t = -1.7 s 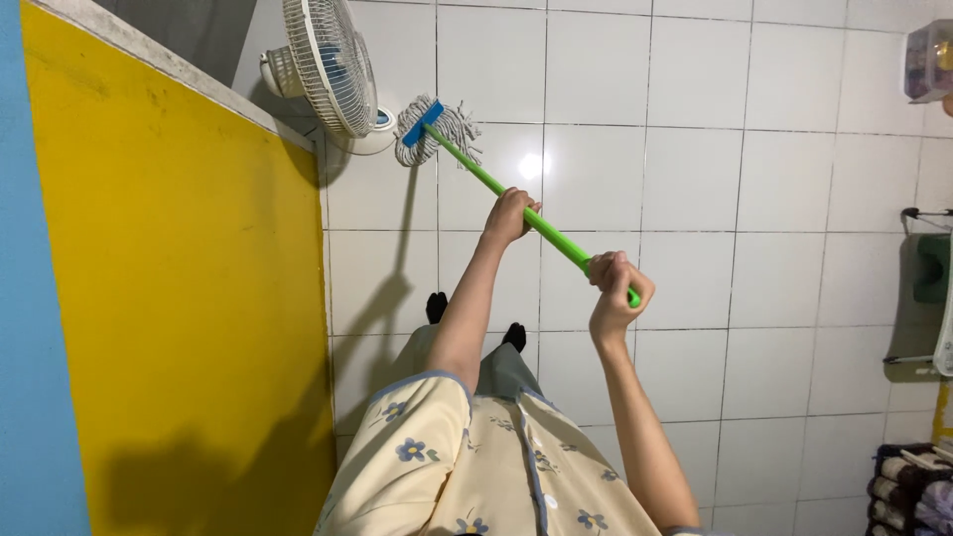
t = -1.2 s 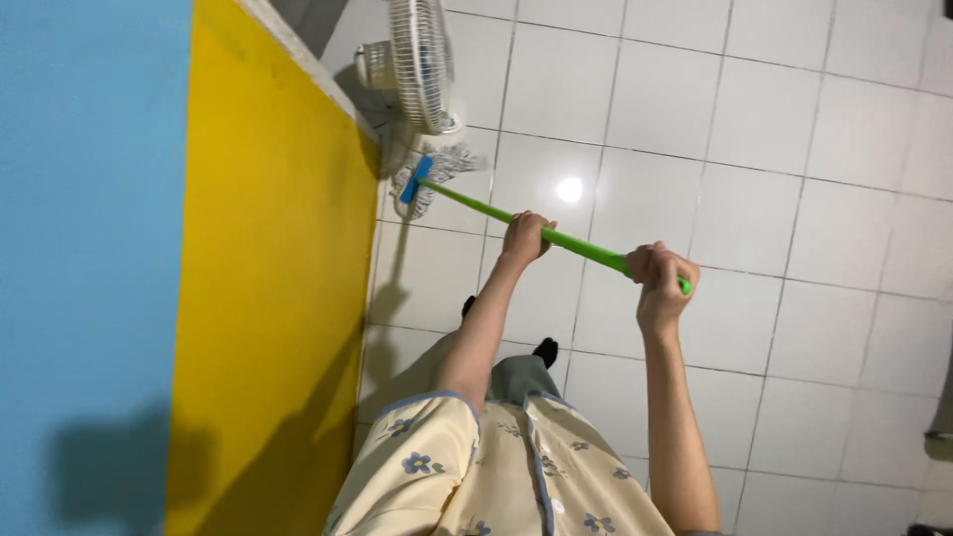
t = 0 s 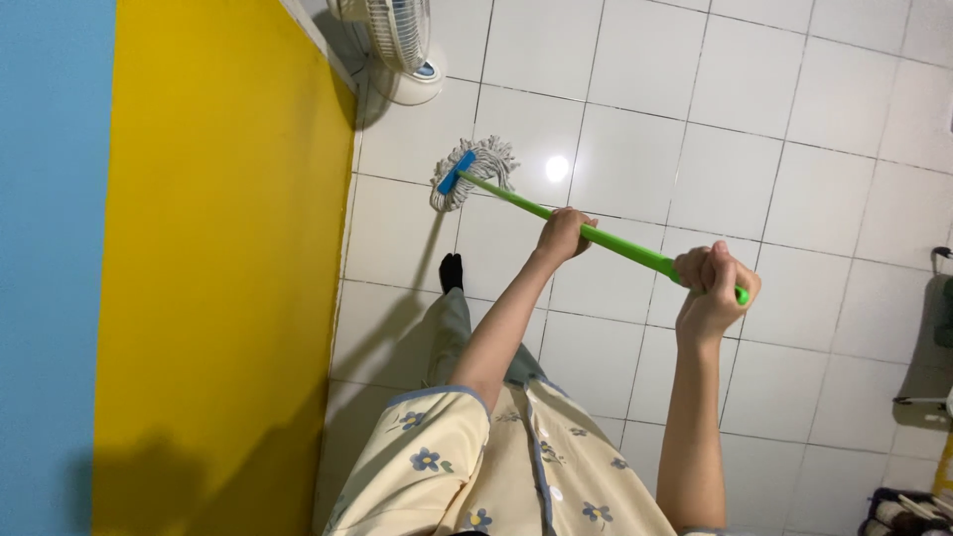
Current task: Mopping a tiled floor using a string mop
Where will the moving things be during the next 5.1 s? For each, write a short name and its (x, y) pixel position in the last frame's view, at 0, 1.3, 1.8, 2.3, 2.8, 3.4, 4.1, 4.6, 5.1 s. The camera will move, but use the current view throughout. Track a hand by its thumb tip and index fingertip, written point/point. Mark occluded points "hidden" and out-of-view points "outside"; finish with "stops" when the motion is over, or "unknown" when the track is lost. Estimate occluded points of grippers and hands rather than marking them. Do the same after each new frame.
string mop with green handle: (533, 208) (536, 303) (431, 349) (393, 394) (519, 435) (424, 491) (480, 505) outside outside
left hand: (597, 225)/(590, 236) (598, 302)/(588, 316) (493, 332)/(493, 344) (451, 363)/(448, 381) (578, 418)/(576, 425) (471, 443)/(476, 447) (537, 468)/(537, 476) (527, 513)/(527, 518) outside
right hand: (718, 241)/(704, 295) (719, 367)/(719, 413) (563, 375)/(568, 417) (499, 453)/(507, 497) outside outside outside outside outside

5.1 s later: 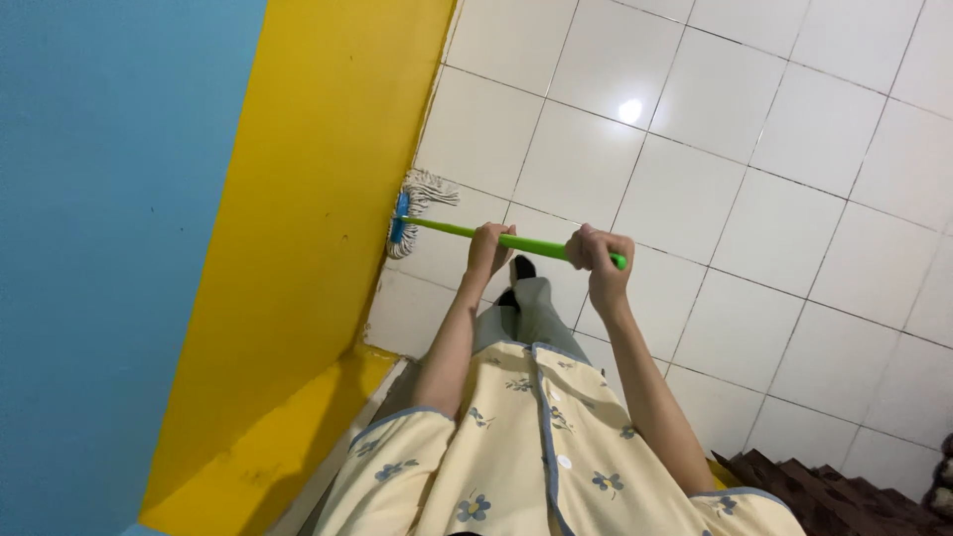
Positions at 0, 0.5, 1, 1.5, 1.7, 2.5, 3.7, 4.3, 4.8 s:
string mop with green handle: (466, 232) (494, 252) (597, 286) (533, 283) (493, 283) (439, 371) (462, 306) (535, 346) (634, 270)
left hand: (512, 227)/(512, 248) (545, 253)/(538, 269) (654, 287)/(639, 301) (581, 282)/(585, 288) (542, 272)/(541, 283) (484, 325)/(494, 343) (509, 252)/(516, 275) (559, 302)/(575, 323) (678, 239)/(676, 262)
right hand: (580, 226)/(594, 271) (634, 277)/(631, 323) (799, 334)/(804, 385) (710, 321)/(708, 363) (640, 314)/(647, 353) (539, 367)/(578, 389) (555, 239)/(601, 253) (651, 293)/(694, 314) (860, 248)/(898, 283)

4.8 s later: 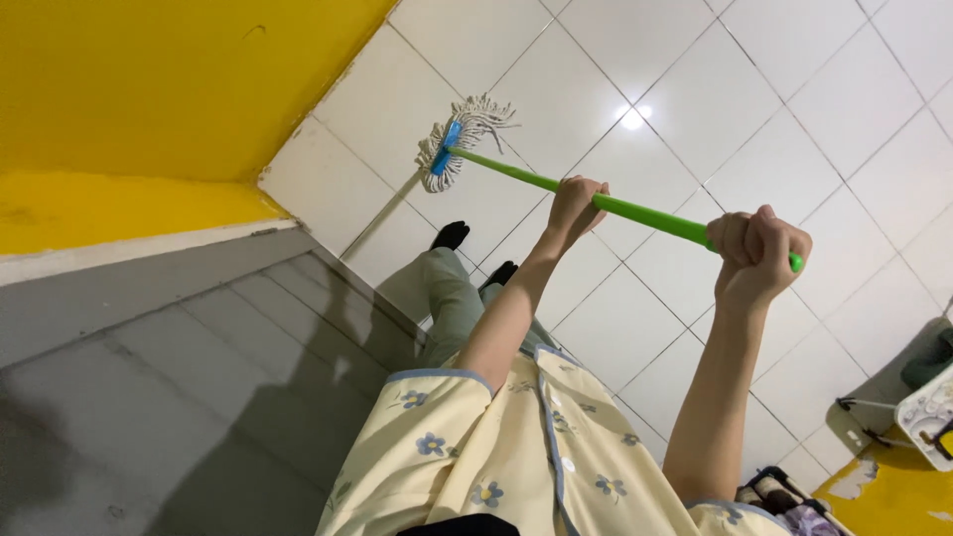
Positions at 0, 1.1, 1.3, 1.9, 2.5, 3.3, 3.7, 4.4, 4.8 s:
string mop with green handle: (548, 185) (525, 184) (525, 173) (592, 172) (570, 261) (461, 337) (456, 324) (463, 343) (377, 326)
left hand: (607, 188)/(595, 211) (580, 186)/(577, 209) (581, 178)/(577, 202) (592, 223)/(568, 226) (537, 292)/(520, 279) (436, 339)/(446, 333) (430, 322)/(431, 305) (400, 345)/(413, 334) (320, 317)/(328, 313)
right hand: (758, 214)/(772, 262) (713, 191)/(725, 250) (691, 180)/(693, 239) (662, 253)/(622, 289) (548, 380)/(500, 379) (401, 395)/(352, 385) (370, 351)/(331, 367) (276, 421)/(262, 372) (220, 403)/(207, 349)

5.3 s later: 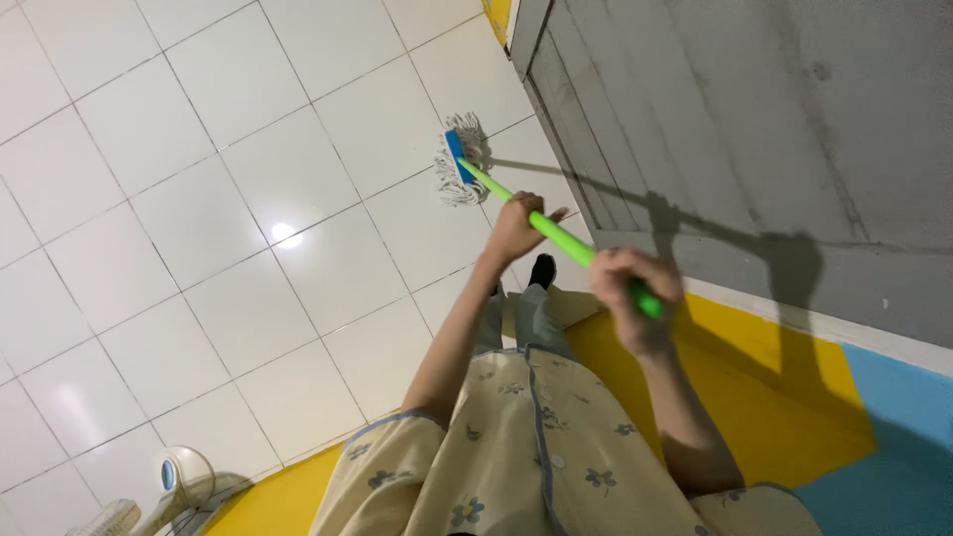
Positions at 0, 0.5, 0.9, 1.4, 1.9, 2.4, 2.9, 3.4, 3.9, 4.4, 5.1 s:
string mop with green handle: (503, 194) (489, 195) (520, 209) (613, 245) (605, 181) (632, 228) (594, 154) (584, 165) (557, 111) (547, 70) (567, 137)
left hand: (565, 216)/(542, 222) (532, 204)/(517, 218) (559, 206)/(552, 221) (649, 261)/(635, 269) (633, 197)/(618, 212) (670, 232)/(656, 250) (636, 169)/(623, 186) (638, 188)/(624, 206) (608, 147)/(597, 157) (586, 107)/(574, 122) (622, 150)/(606, 169)
right hand: (589, 275)/(597, 287) (528, 269)/(547, 284) (600, 250)/(615, 303) (685, 260)/(708, 324) (699, 220)/(698, 276) (740, 200)/(756, 265) (733, 153)/(728, 214) (705, 131)/(719, 202) (672, 82)/(676, 149) (636, 111)/(639, 164) (677, 82)/(686, 147)

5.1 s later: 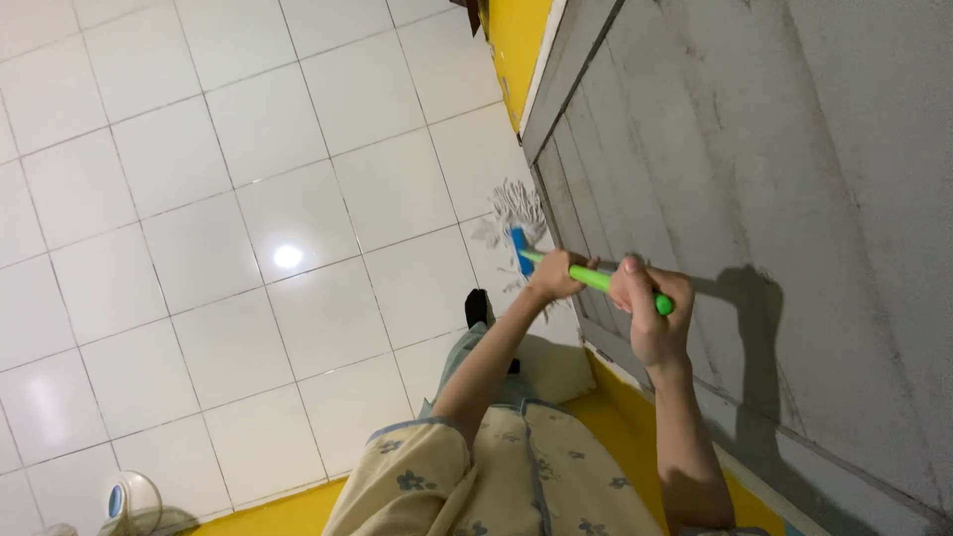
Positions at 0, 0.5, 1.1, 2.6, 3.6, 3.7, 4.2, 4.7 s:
string mop with green handle: (542, 261) (525, 176) (499, 155) (326, 287) (383, 364) (388, 374) (339, 498) (362, 390)
left hand: (600, 267)/(584, 280) (568, 212)/(560, 218) (557, 187)/(540, 193) (371, 244)/(361, 242) (403, 314)/(389, 315) (410, 315)/(399, 318) (380, 370)/(367, 384) (391, 317)/(386, 321)
right hand: (629, 260)/(634, 317) (619, 237)/(611, 281) (590, 201)/(591, 247) (291, 221)/(343, 239) (292, 378)/(340, 375) (289, 403)/(346, 386) (350, 468)/(401, 416) (338, 332)/(379, 336)

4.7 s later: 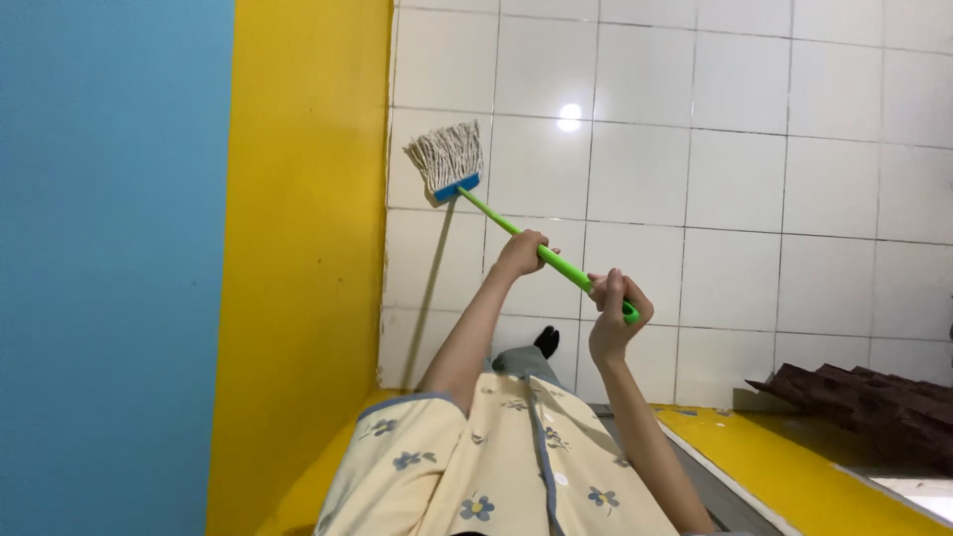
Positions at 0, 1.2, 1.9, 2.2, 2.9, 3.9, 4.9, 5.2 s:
string mop with green handle: (511, 228) (629, 292) (605, 286) (499, 269) (461, 259) (738, 222) (479, 144) (497, 143)
left hand: (545, 261)/(544, 255) (653, 313)/(658, 311) (623, 316)/(629, 311) (530, 285)/(536, 283) (483, 265)/(478, 282) (745, 262)/(732, 268) (498, 168)/(496, 185) (512, 166)/(511, 183)
right hand: (614, 269)/(593, 301) (775, 328)/(769, 374) (736, 325)/(708, 362) (591, 293)/(591, 331) (516, 301)/(540, 327) (875, 257)/(850, 298) (541, 163)/(556, 189) (568, 159)/(591, 185)

